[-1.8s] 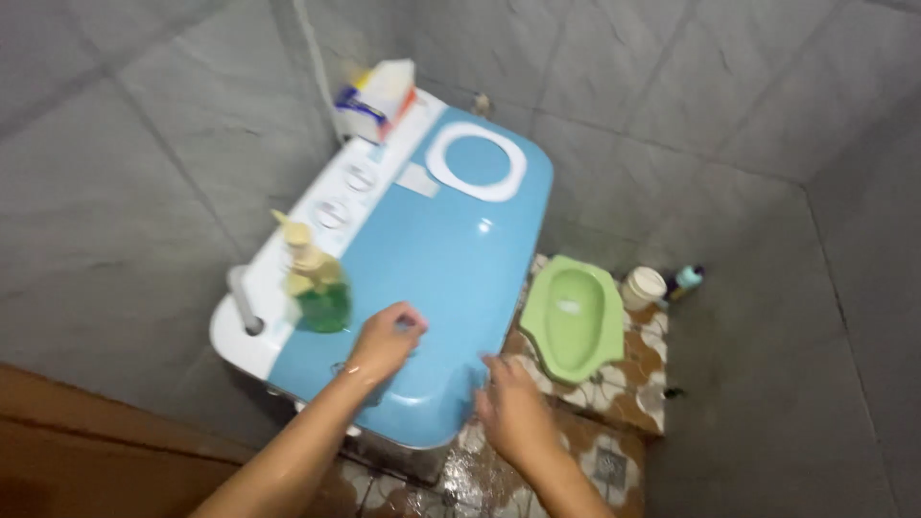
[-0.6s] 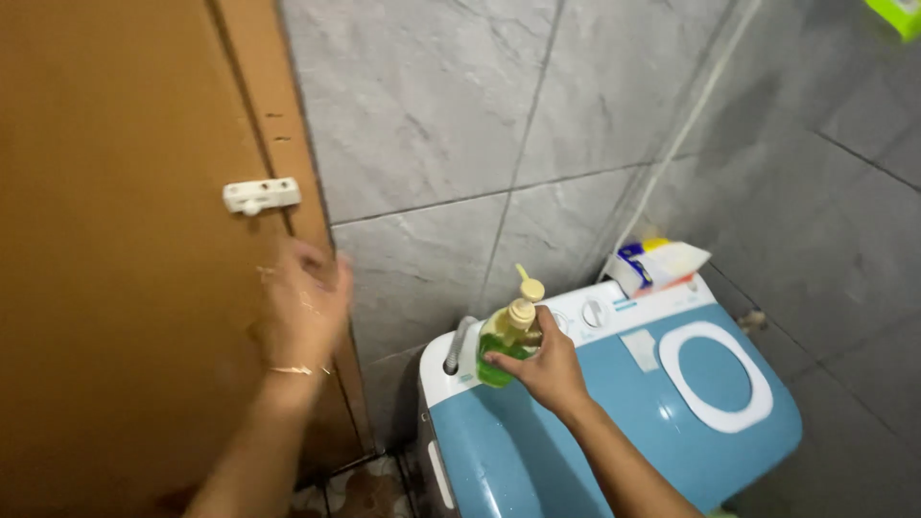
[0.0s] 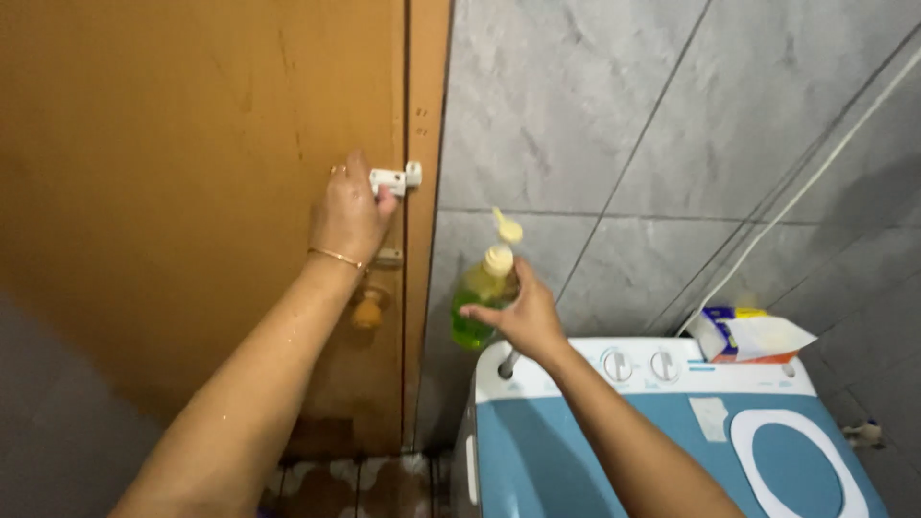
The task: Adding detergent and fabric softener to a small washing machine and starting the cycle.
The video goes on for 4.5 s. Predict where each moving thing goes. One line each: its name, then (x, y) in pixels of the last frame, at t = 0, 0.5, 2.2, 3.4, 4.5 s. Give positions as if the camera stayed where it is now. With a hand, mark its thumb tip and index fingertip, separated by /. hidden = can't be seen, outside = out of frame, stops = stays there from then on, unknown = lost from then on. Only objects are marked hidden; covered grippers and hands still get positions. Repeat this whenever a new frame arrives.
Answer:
pump bottle of green soap: (484, 299) (389, 311) hidden hidden hidden
brown wooden door: (216, 216) (153, 223) hidden (469, 359) (469, 359)
blue washing machine lid: (597, 460) (597, 460) (597, 460) (597, 460) (574, 478)
left hand: (380, 190)/(359, 172) (260, 300)/(244, 280) unknown
right hand: (463, 316)/(494, 271) (378, 330)/(391, 274) (290, 321)/(292, 292) (642, 395)/(637, 385) outside

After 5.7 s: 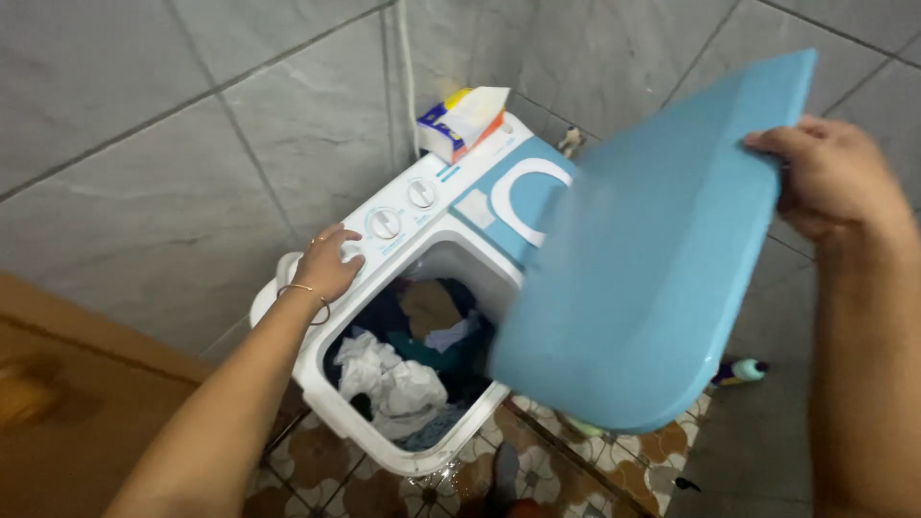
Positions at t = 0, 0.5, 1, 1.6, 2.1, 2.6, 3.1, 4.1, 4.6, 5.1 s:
blue washing machine lid: (655, 259) (655, 213) (544, 215) (558, 200) (578, 199) (547, 147) (524, 150) (550, 98) stops
left hand: (363, 260)/(358, 239) (487, 211)/(477, 209) (478, 197)/(450, 192) (504, 184)/(467, 176) (512, 186)/(476, 178) (461, 125)/(433, 113) (399, 170)/(387, 154) unknown
right hand: (753, 141)/(748, 147) (777, 161)/(770, 170) (634, 215)/(638, 231) (592, 126)/(597, 134) (613, 128)/(619, 142) (580, 83)/(587, 97) (556, 72)/(577, 61) outside outside outside

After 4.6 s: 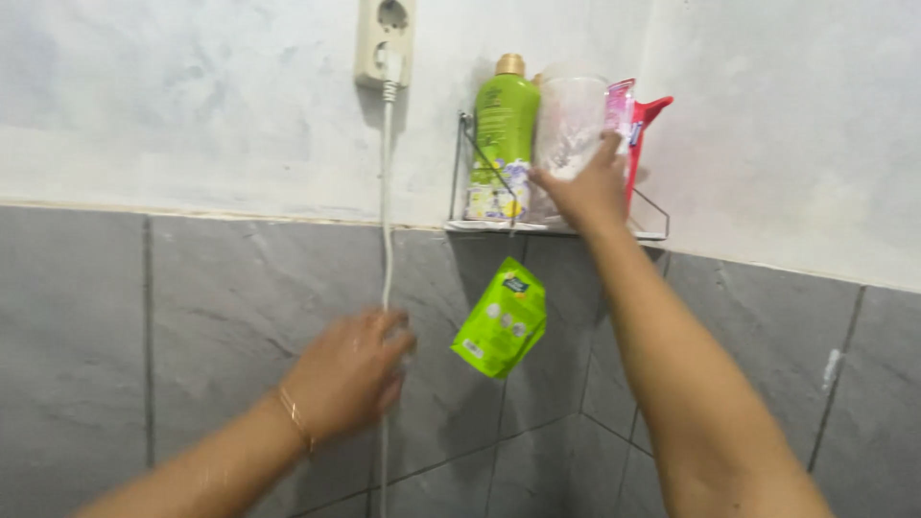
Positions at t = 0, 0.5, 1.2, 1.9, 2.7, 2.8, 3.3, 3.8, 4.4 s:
clear plastic detergent jar: (570, 144) (662, 114) (678, 132) (585, 143) (597, 150) (588, 148) (572, 163) hidden hidden
green fabric softener bottle: (502, 147) (502, 147) (502, 147) (521, 138) (546, 79) (533, 99) (332, 427) outside outside
gold bottle cap: (509, 65) (509, 65) (509, 65) (514, 73) (425, 186) (410, 205) (311, 330) outside outside
left hand: (395, 382)/(408, 346) (527, 203)/(533, 181) (570, 137)/(569, 99) (533, 132)/(491, 88) (544, 31)/(524, 40) (543, 36)/(525, 59) (372, 454)/(255, 360) outside outside
right hand: (538, 171)/(609, 135) (615, 152)/(687, 126) (644, 156)/(699, 140) (568, 176)/(622, 144) (578, 185)/(624, 156) (571, 184)/(617, 157) (324, 464)/(339, 373) outside outside

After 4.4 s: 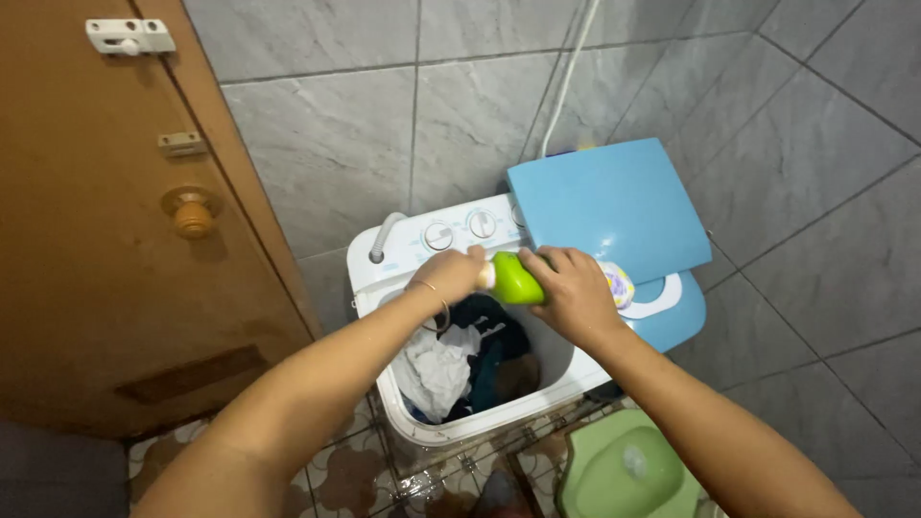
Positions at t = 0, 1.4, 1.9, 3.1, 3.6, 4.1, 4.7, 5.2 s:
green fabric softener bottle: (554, 282) (558, 292) (437, 338) hidden hidden hidden hidden hidden
gold bottle cap: (476, 259) (409, 299) (365, 276) (418, 281) (419, 279) stops
left hand: (479, 253)/(469, 270) (415, 292)/(394, 297) (375, 280)/(361, 279) (427, 299)/(410, 286) (425, 300)/(407, 287) (426, 295)/(411, 280) stops
right hand: (537, 306)/(525, 251) (532, 309)/(529, 292) (420, 336)/(419, 312) (403, 300)/(392, 298) (413, 296)/(395, 296) (396, 315)/(389, 304) (400, 312)/(395, 302) (406, 306)/(396, 301)

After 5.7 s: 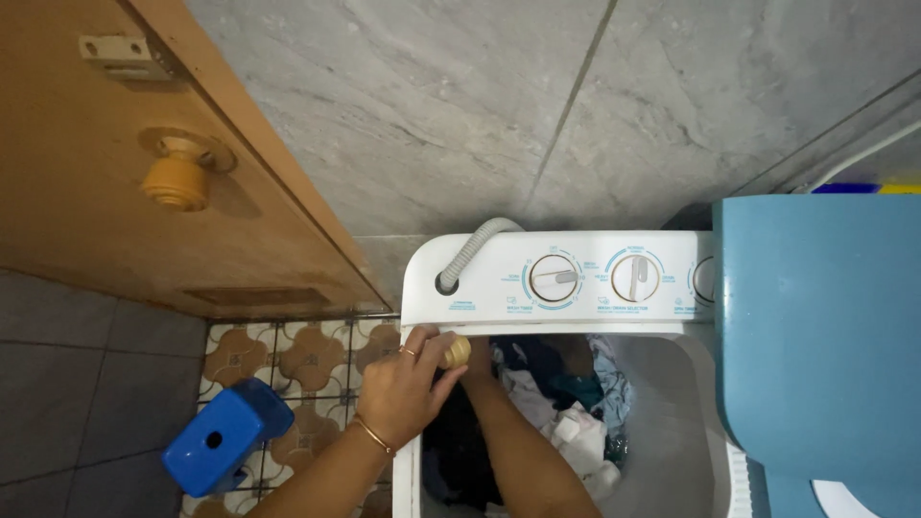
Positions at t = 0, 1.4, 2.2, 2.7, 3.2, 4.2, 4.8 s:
green fabric softener bottle: hidden (613, 490) outside outside (520, 449) (459, 428) (532, 447)
gold bottle cap: (456, 351) (469, 343) (486, 357) (497, 365) (429, 353) (400, 354) hidden
left hand: (462, 371)/(448, 339) (472, 363)/(458, 336) (592, 394)/(613, 411) (516, 379)/(489, 380) (449, 372)/(433, 334) (414, 364)/(408, 350) (537, 427)/(543, 447)
right hand: (459, 319)/(448, 310) (634, 483)/(594, 429) (627, 504)/outside (606, 455)/(595, 475) (512, 394)/(528, 381) (466, 371)/(497, 347) (571, 396)/(537, 401)

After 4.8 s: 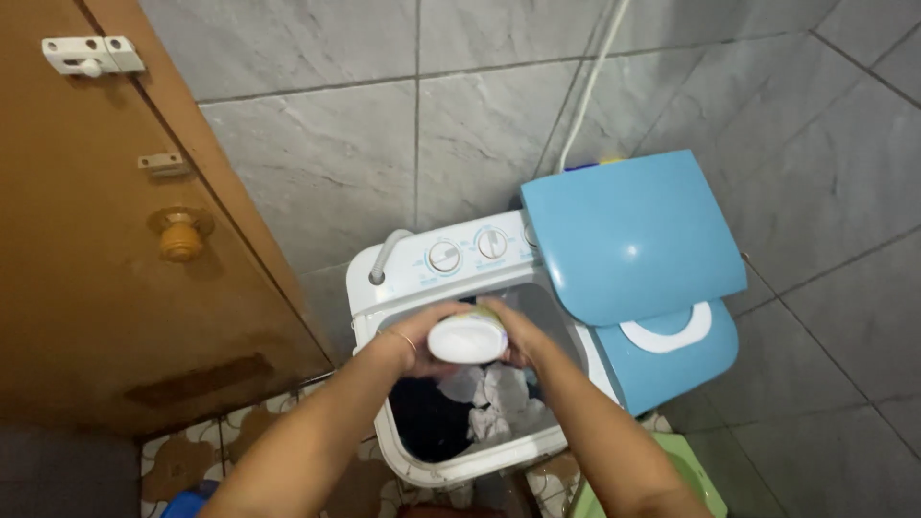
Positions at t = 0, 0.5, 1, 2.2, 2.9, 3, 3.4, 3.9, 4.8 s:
blue washing machine lid: (633, 237) (633, 237) (633, 237) (633, 237) (633, 237) (633, 237) (633, 237) (620, 229) (525, 154)
green fabric softener bottle: (469, 334) (424, 321) (479, 311) (504, 322) (513, 300) (510, 297) (548, 279) (709, 283) (638, 221)
gold bottle cap: hidden hidden hidden (449, 260) (474, 250) (480, 255) (493, 217) (457, 216) (386, 213)
left hand: (465, 307)/(474, 325) (419, 290)/(432, 308) (477, 288)/(483, 300) (458, 261)/(450, 248) (483, 259)/(469, 243) (493, 264)/(479, 250) (509, 212)/(493, 214) (542, 244)/(527, 263) (431, 212)/(406, 178)
right hand: (483, 297)/(466, 314) (532, 308)/(526, 314) (490, 273)/(462, 284) (496, 339)/(499, 287) (511, 330)/(524, 272) (507, 327)/(524, 266) (543, 309)/(564, 253) (719, 259)/(715, 260) (647, 203)/(629, 195)

